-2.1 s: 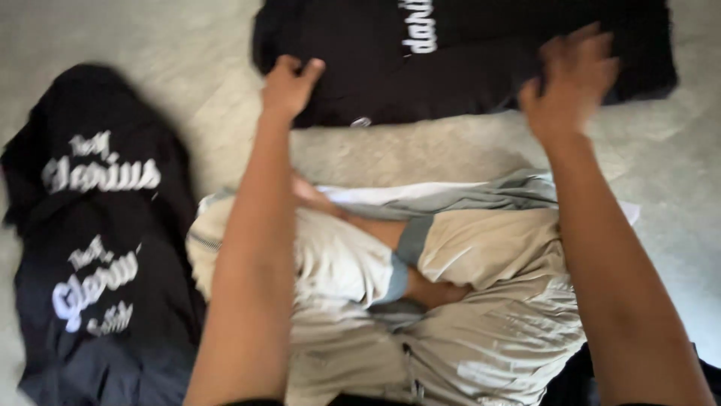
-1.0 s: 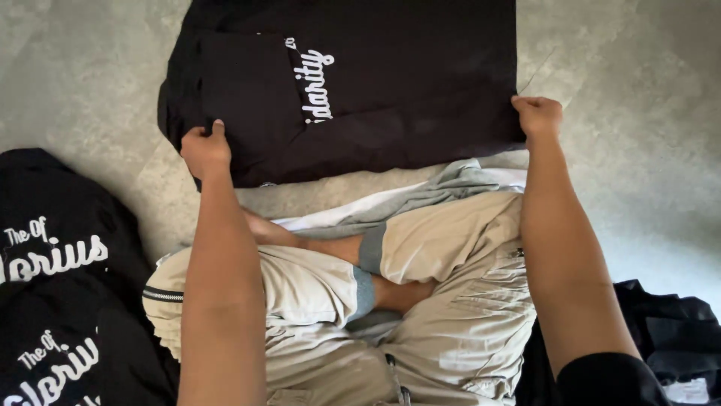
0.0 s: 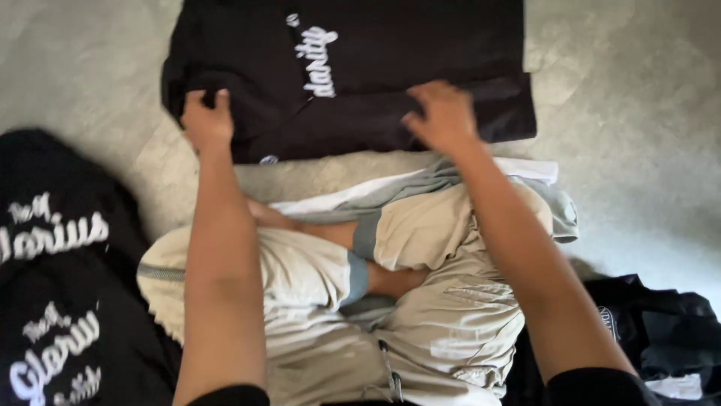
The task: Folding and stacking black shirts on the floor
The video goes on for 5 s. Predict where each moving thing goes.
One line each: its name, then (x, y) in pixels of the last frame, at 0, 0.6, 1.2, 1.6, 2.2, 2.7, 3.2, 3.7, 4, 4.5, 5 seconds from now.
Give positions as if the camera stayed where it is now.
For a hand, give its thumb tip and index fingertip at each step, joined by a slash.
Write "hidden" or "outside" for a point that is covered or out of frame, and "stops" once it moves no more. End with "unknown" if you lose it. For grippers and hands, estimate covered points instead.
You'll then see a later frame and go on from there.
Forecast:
black button-up shirt with white lettering: (351, 65) (376, 54) (353, 54) (350, 59) (346, 52) (359, 66) (363, 57) (357, 58) (357, 59) (354, 62) (358, 66)
left hand: (218, 90)/(203, 91) (270, 109)/(263, 101) (298, 123)/(279, 104) (302, 128)/(270, 102) (302, 126)/(268, 100) (310, 132)/(289, 132) (259, 124)/(257, 128) (232, 103)/(218, 104) (232, 95)/(222, 98) (211, 73)/(209, 71) (365, 144)/(352, 96)
right hand: (415, 114)/(414, 89) (400, 129)/(416, 111) (260, 93)/(247, 69) (249, 58)/(246, 25) (273, 44)/(267, 36) (335, 126)/(320, 110) (536, 79)/(548, 69) (528, 95)/(543, 88) (531, 87)/(541, 85) (552, 65)/(549, 69) (484, 94)/(495, 72)

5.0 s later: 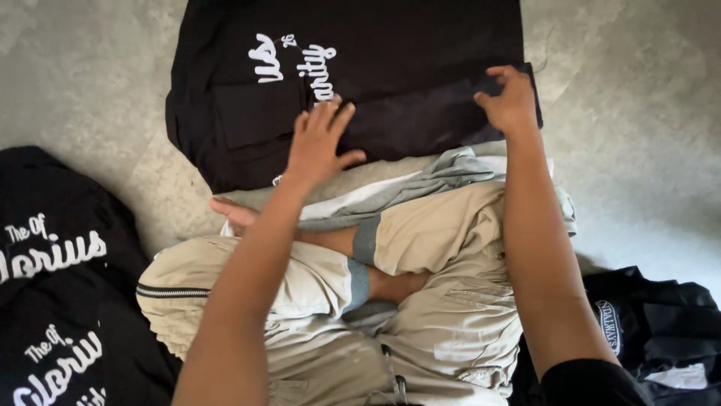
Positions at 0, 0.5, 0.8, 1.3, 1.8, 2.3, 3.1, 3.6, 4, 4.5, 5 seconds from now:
black button-up shirt with white lettering: (351, 73) (335, 67) (334, 66) (338, 59) (362, 71) (356, 88) (341, 72) (337, 70) (328, 69) (319, 70) (347, 70)
left hand: (362, 152)/(346, 104) (353, 152)/(326, 98) (350, 150)/(324, 98) (296, 110)/(270, 81) (286, 142)/(255, 136) (276, 152)/(248, 139) (284, 48)/(259, 20) (279, 50)/(253, 20) (283, 54)/(256, 23) (275, 57)/(260, 47) (255, 58)/(255, 45)
right hand: (479, 96)/(489, 74) (501, 109)/(512, 103) (515, 106)/(519, 105) (388, 160)/(403, 121) (410, 140)/(439, 136) (391, 153)/(394, 122) (302, 52)/(289, 21) outside unknown

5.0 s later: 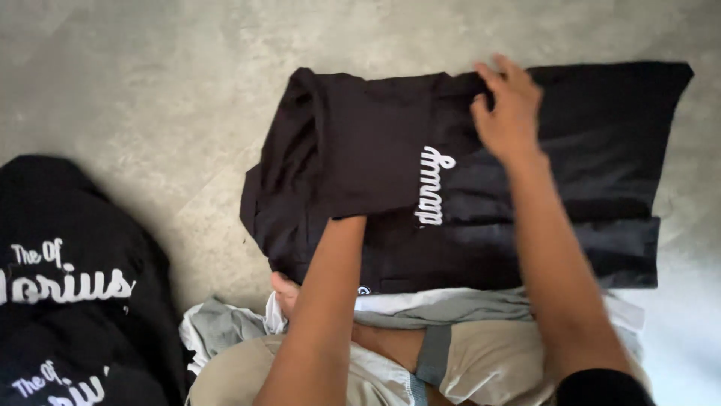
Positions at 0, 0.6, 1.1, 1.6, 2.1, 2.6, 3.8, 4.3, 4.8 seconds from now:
black button-up shirt with white lettering: (460, 180) (457, 177) (472, 204) (477, 228) (474, 229) (435, 218) (451, 221) (444, 215) (442, 216)
left hand: (356, 139)/(355, 115) (324, 138)/(344, 114) (284, 183)/(316, 151) (315, 251)/(305, 232) (436, 305)/(412, 256) (400, 279)/(385, 231) (509, 235)/(505, 202) (511, 234)/(505, 201) (505, 232)/(501, 201)
right hand: (478, 97)/(474, 66) (609, 81)/(611, 76) (624, 119)/(635, 125) (660, 177)/(642, 175) (589, 222)/(601, 210) (595, 213)/(602, 202) (620, 198)/(652, 176) (599, 182)/(640, 156) (551, 188)/(574, 152)

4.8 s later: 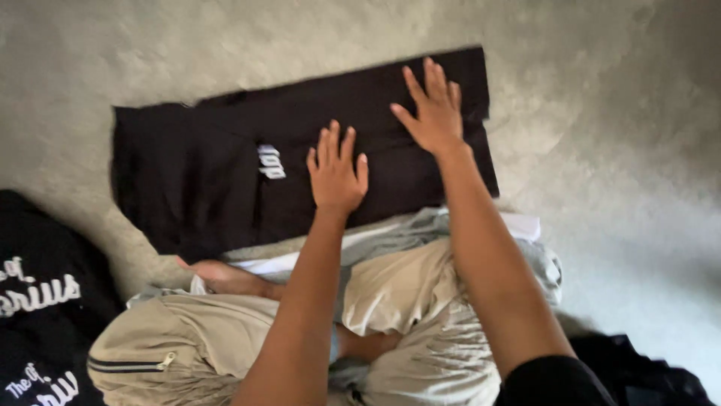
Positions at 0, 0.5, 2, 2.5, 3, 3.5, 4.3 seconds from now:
black button-up shirt with white lettering: (302, 152) (304, 165) (326, 170) (319, 182) (319, 177) (316, 177) (336, 147)
left hand: (363, 155)/(351, 128) (264, 175)/(255, 155) (248, 233)/(234, 215) (228, 221)/(238, 208) (249, 227)/(251, 213) (209, 179)/(206, 206) (213, 147)/(220, 162)
right hand: (392, 105)/(404, 69) (333, 216)/(330, 184) (302, 227)/(303, 204) (306, 212)/(298, 206) (319, 188)/(315, 186) (269, 160)/(281, 158) (333, 149)/(333, 114)

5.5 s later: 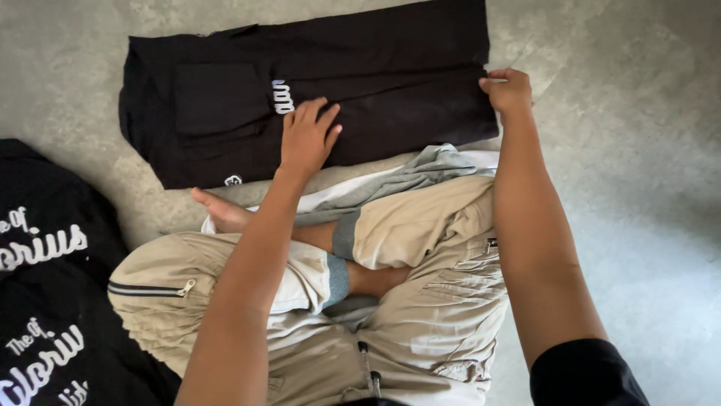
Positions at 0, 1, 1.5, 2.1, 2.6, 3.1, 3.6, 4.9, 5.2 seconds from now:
black button-up shirt with white lettering: (310, 96) (308, 93) (308, 93) (309, 95) (311, 95) (312, 95) (312, 92) (282, 89) (281, 93)
left hand: (337, 126)/(335, 107) (364, 99)/(353, 70) (364, 101)/(353, 71) (364, 102)/(353, 73) (365, 103)/(354, 74) (364, 103)/(354, 74) (429, 88)/(424, 53) (385, 54)/(386, 49) (374, 56)/(358, 35)
right hand: (481, 81)/(489, 78) (482, 60)/(484, 68) (418, 56)/(432, 30) (471, 58)/(494, 42) (472, 67)/(489, 67) (472, 58)/(482, 76) (478, 45)/(478, 69) (395, 87)/(385, 87) (418, 76)/(413, 66)

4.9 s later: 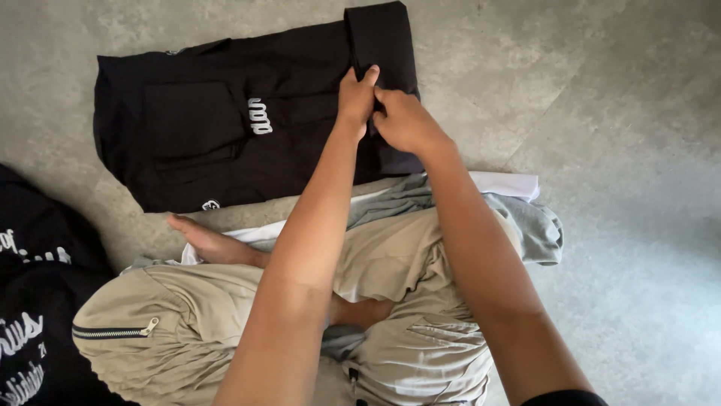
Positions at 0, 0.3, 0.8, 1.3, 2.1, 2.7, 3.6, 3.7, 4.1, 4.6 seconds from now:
black button-up shirt with white lettering: (259, 113) (260, 116) (256, 122) (279, 122) (244, 117) (300, 117) (306, 116) (306, 121) (316, 151) (313, 137)
left hand: (374, 69)/(376, 62) (361, 71)/(343, 49) (389, 101)/(378, 75) (396, 72)/(396, 47) (240, 109)/(258, 72) (263, 108)/(284, 94) (253, 154)/(252, 153) (252, 155)/(246, 152) (258, 184)/(250, 183) (239, 115)/(222, 113)
right hand: (380, 111)/(370, 109) (409, 95)/(403, 83) (391, 100)/(399, 100) (413, 69)/(405, 55) (213, 94)/(211, 65) (349, 132)/(360, 131) (318, 198)/(327, 202) (346, 169)/(356, 154) (383, 160)/(402, 153) (376, 99)/(397, 77)

